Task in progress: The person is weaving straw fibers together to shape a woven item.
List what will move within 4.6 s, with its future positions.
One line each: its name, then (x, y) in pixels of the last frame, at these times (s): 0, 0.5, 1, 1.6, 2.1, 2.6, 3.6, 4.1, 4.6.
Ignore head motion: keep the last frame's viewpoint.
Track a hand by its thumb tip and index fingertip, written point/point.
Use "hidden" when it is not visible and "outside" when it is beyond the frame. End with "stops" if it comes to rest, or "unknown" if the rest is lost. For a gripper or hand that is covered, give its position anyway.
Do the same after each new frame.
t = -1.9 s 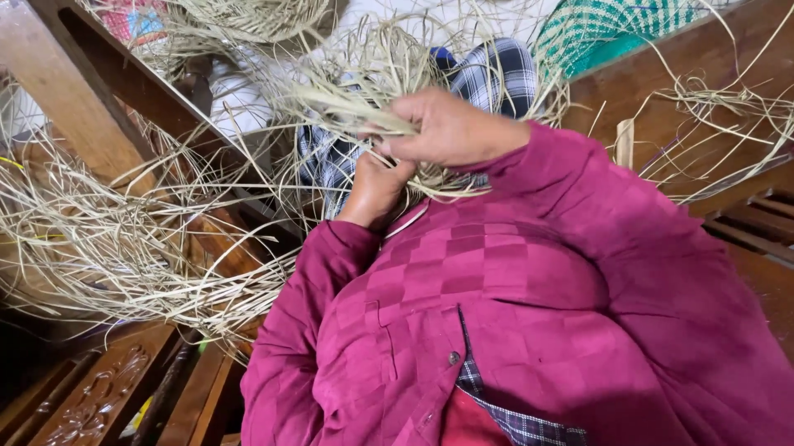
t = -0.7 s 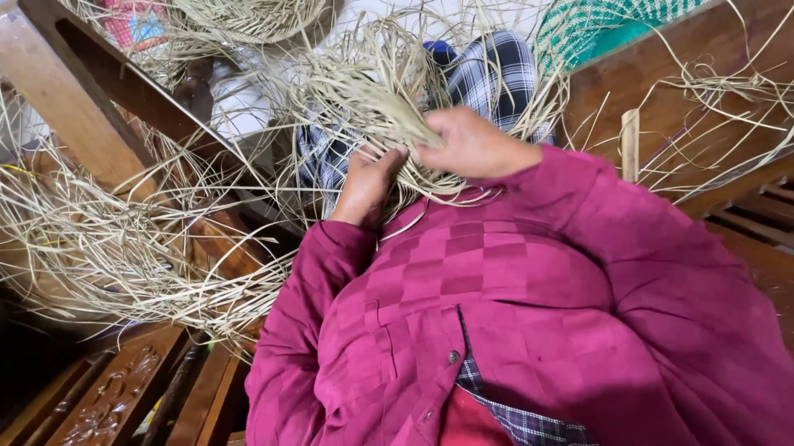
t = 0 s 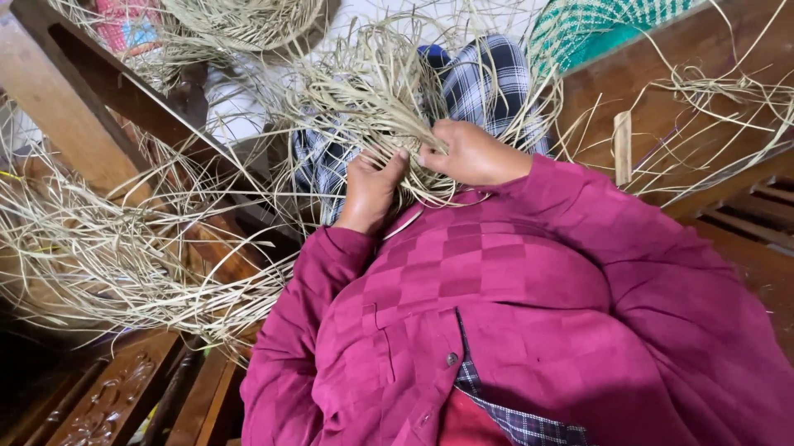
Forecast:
partly woven straw piece with loose strands: (391, 116) (388, 113) (369, 125) (382, 122) (386, 125) (390, 113) (377, 109) stops
left hand: (413, 147)/(411, 150) (408, 152)/(407, 153) (400, 151)/(396, 152) (391, 149)/(389, 154) (384, 155)/(386, 151) (400, 153)/(390, 153) (390, 149)/(382, 143) stops
right hand: (420, 155)/(438, 158) (391, 148)/(399, 162) (606, 175)/(614, 158) (403, 167)/(403, 160) (413, 166)/(404, 158) (410, 141)/(384, 129) (387, 139)/(377, 135) (387, 143)/(391, 141) (398, 133)/(384, 132)

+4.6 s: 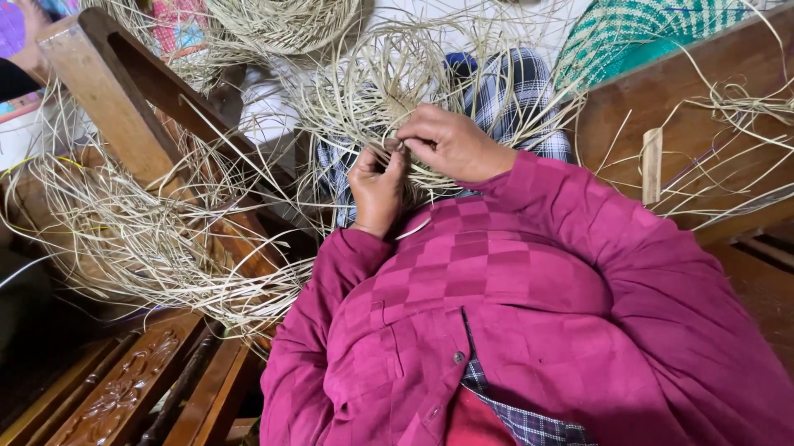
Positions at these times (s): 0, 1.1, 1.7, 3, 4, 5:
partly woven straw piece with loose strands: (395, 114) (400, 136) (388, 152) (380, 157) (381, 154) (384, 151)
left hand: (404, 150)/(400, 146) (397, 168)/(386, 179) (378, 179)/(377, 168) (355, 204)/(357, 207) outside/(55, 428) (357, 197)/(357, 203)
right hand: (410, 139)/(396, 138) (357, 252)/(357, 247) (398, 134)/(397, 123) (398, 187)/(366, 179) (407, 181)/(369, 173) (404, 174)/(365, 168)

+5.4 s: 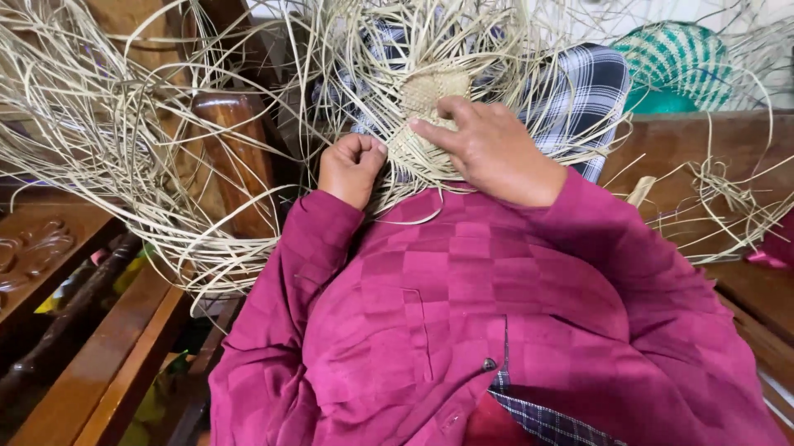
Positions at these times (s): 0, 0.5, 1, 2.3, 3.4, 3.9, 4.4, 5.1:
partly woven straw piece with loose strands: (428, 111) (416, 109) (426, 89) (432, 103) (435, 100) (432, 97) (433, 89) (434, 97)
left hand: (382, 147)/(384, 150) (393, 146)/(391, 153) (397, 148)/(402, 150) (405, 149)/(408, 143) (409, 143)/(414, 146) (402, 142)/(409, 142) (405, 147)/(407, 147) (398, 142)/(407, 147)
right hand: (450, 142)/(415, 125) (431, 131)/(409, 126) (387, 142)/(392, 139) (413, 167)/(422, 165) (414, 159)/(416, 157) (422, 163)/(414, 167) (409, 142)/(402, 134) (413, 160)/(416, 158)

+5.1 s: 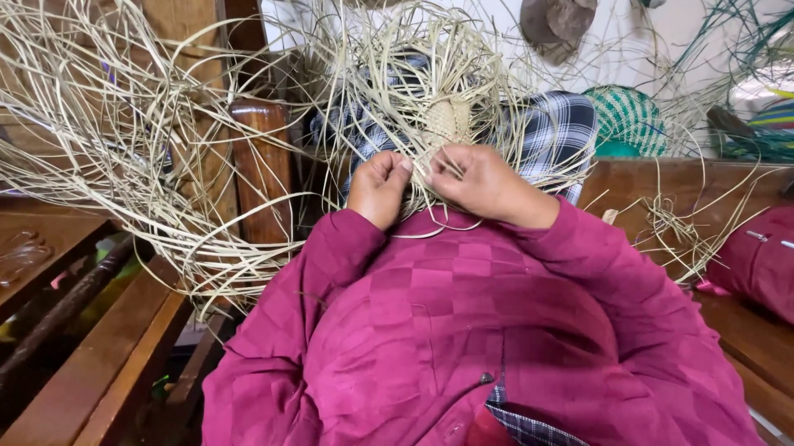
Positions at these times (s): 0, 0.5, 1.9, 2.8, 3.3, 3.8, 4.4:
left hand: (406, 164)/(413, 169) (412, 163)/(412, 169) (420, 171)/(425, 174) (416, 165)/(418, 175) (427, 169)/(434, 169) (425, 169)/(435, 165) (423, 169)/(431, 171)
right hand: (425, 178)/(427, 176) (439, 186)/(433, 175) (420, 163)/(420, 160) (438, 187)/(445, 182) (437, 161)/(442, 171) (430, 166)/(429, 161) (441, 197)/(439, 192)

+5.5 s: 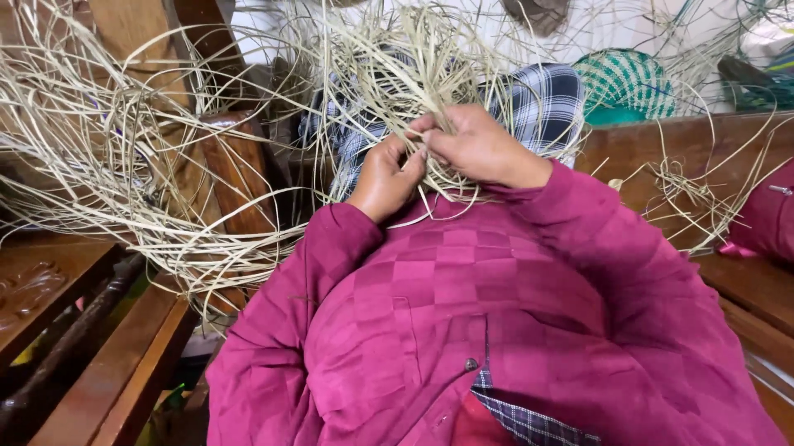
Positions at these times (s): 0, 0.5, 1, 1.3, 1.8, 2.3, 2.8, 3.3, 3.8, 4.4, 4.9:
partly woven straw piece with loose strands: (428, 104) (424, 106) (425, 113) (428, 119) (427, 118) (419, 107) (417, 108) (427, 121) (427, 121) (419, 107) (417, 112)
left hand: (428, 155)/(436, 147) (425, 145)/(432, 142) (415, 139)/(429, 137) (415, 147)/(421, 144) (421, 147)/(428, 141) (424, 154)/(427, 145) (426, 146)/(428, 144) (422, 140)/(430, 134) (420, 147)/(425, 139) (425, 154)/(428, 139) (426, 153)/(424, 145)
right hand: (427, 138)/(414, 132) (425, 148)/(427, 145) (428, 154)/(430, 148) (453, 175)/(456, 164) (427, 173)/(433, 165) (415, 145)/(400, 144) (428, 148)/(424, 138) (433, 189)/(434, 183) (429, 166)/(432, 159) (408, 154)/(410, 159) (423, 145)/(413, 124)

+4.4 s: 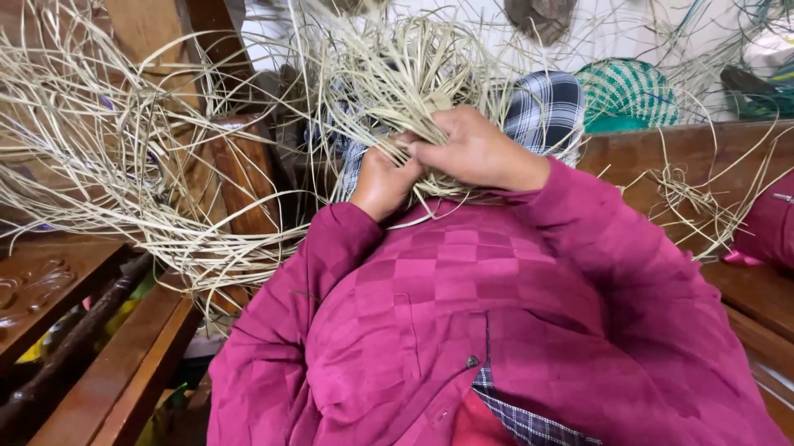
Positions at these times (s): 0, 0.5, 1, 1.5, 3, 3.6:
right hand: (410, 152)/(412, 157) (425, 144)/(415, 124) (418, 142)/(418, 139) (438, 141)/(433, 135) (423, 148)/(424, 145) (451, 153)/(470, 156)

